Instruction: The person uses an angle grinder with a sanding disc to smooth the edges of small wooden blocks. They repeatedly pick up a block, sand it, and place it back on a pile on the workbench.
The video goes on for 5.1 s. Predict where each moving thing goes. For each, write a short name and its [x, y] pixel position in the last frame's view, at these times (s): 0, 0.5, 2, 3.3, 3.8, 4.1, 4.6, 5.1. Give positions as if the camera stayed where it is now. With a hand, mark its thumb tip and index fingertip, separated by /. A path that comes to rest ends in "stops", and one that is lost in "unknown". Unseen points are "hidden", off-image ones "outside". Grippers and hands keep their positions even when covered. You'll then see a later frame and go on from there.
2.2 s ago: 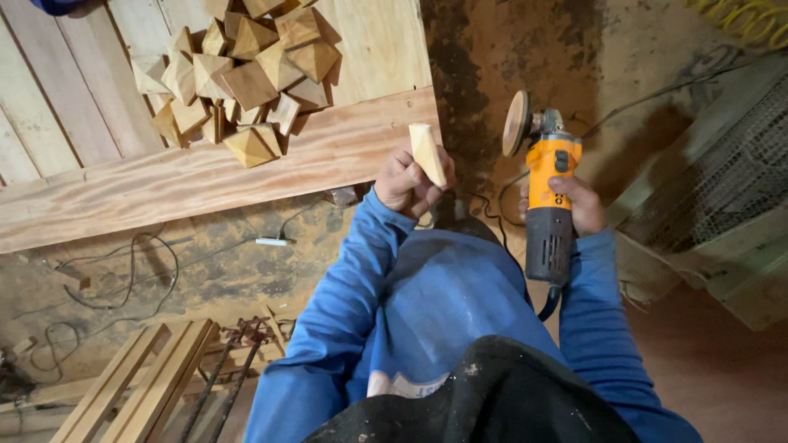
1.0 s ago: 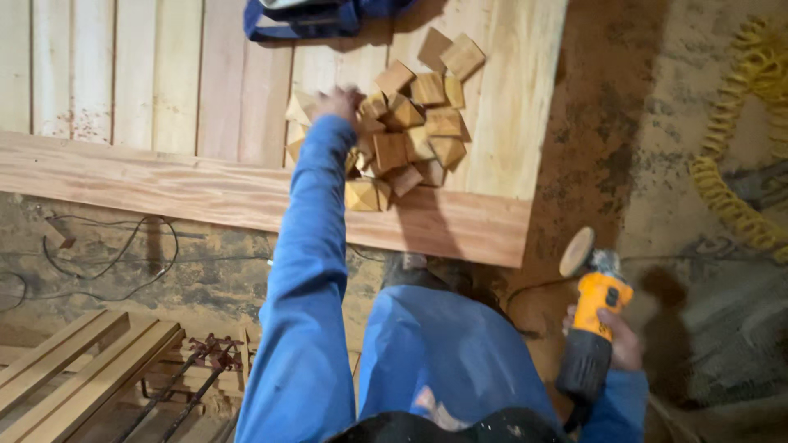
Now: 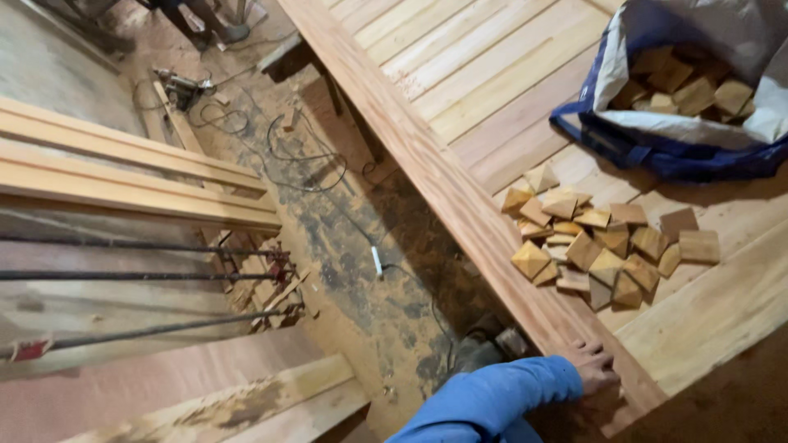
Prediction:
left hand: [614, 399]/[627, 380] [584, 366]/[600, 352] [605, 413]/[646, 392] [608, 394]/[642, 348] [602, 407]/[641, 380] stops
right hand: [647, 414]/[637, 397] outside outside outside outside outside outside outside

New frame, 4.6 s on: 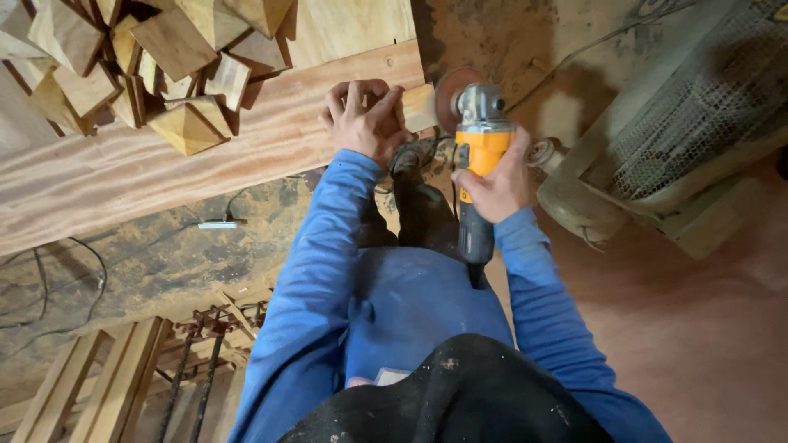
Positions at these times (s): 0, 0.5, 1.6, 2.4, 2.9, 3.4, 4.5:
orange and black angle grinder: [480, 166] [487, 170] [467, 159] [467, 162] [506, 167] [482, 160] [473, 160]
left hand: [409, 141]/[399, 89] [409, 142]/[395, 88] [398, 145]/[382, 101] [400, 145]/[386, 100] [392, 118]/[388, 71] [404, 141]/[389, 98] [414, 140]/[395, 96]
right hand: [458, 171]/[512, 123] [466, 173]/[518, 131] [447, 175]/[489, 124] [443, 169]/[488, 124] [483, 169]/[528, 136] [461, 169]/[504, 125] [454, 170]/[498, 126]

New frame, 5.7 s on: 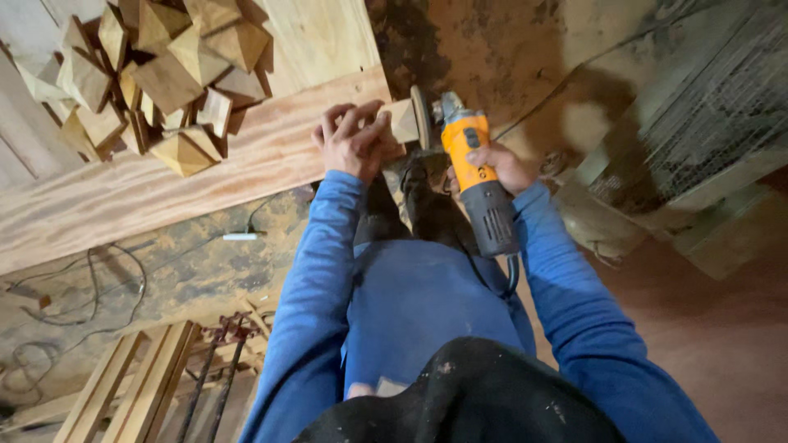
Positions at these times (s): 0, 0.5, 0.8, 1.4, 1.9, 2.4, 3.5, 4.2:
orange and black angle grinder: [474, 170] [475, 178] [476, 183] [474, 179] [492, 184] [476, 181] [480, 182] [483, 177]
pyramid-shaped wooden block: [401, 121] [401, 114] [401, 113] [402, 114] [385, 117] [394, 114] stops
left hand: [389, 139]/[390, 114] [389, 135]/[387, 108] [390, 139]/[387, 108] [395, 140]/[389, 109] [390, 133]/[356, 91] [394, 139]/[382, 109] [391, 134]/[388, 114] [397, 143]/[380, 105]
right hand: [474, 157]/[455, 152] [473, 172]/[453, 168] [470, 176]/[453, 173] [468, 171]/[454, 170] [491, 174]/[474, 176] [475, 173]/[455, 175] [474, 175]/[459, 176] [479, 170]/[463, 168]

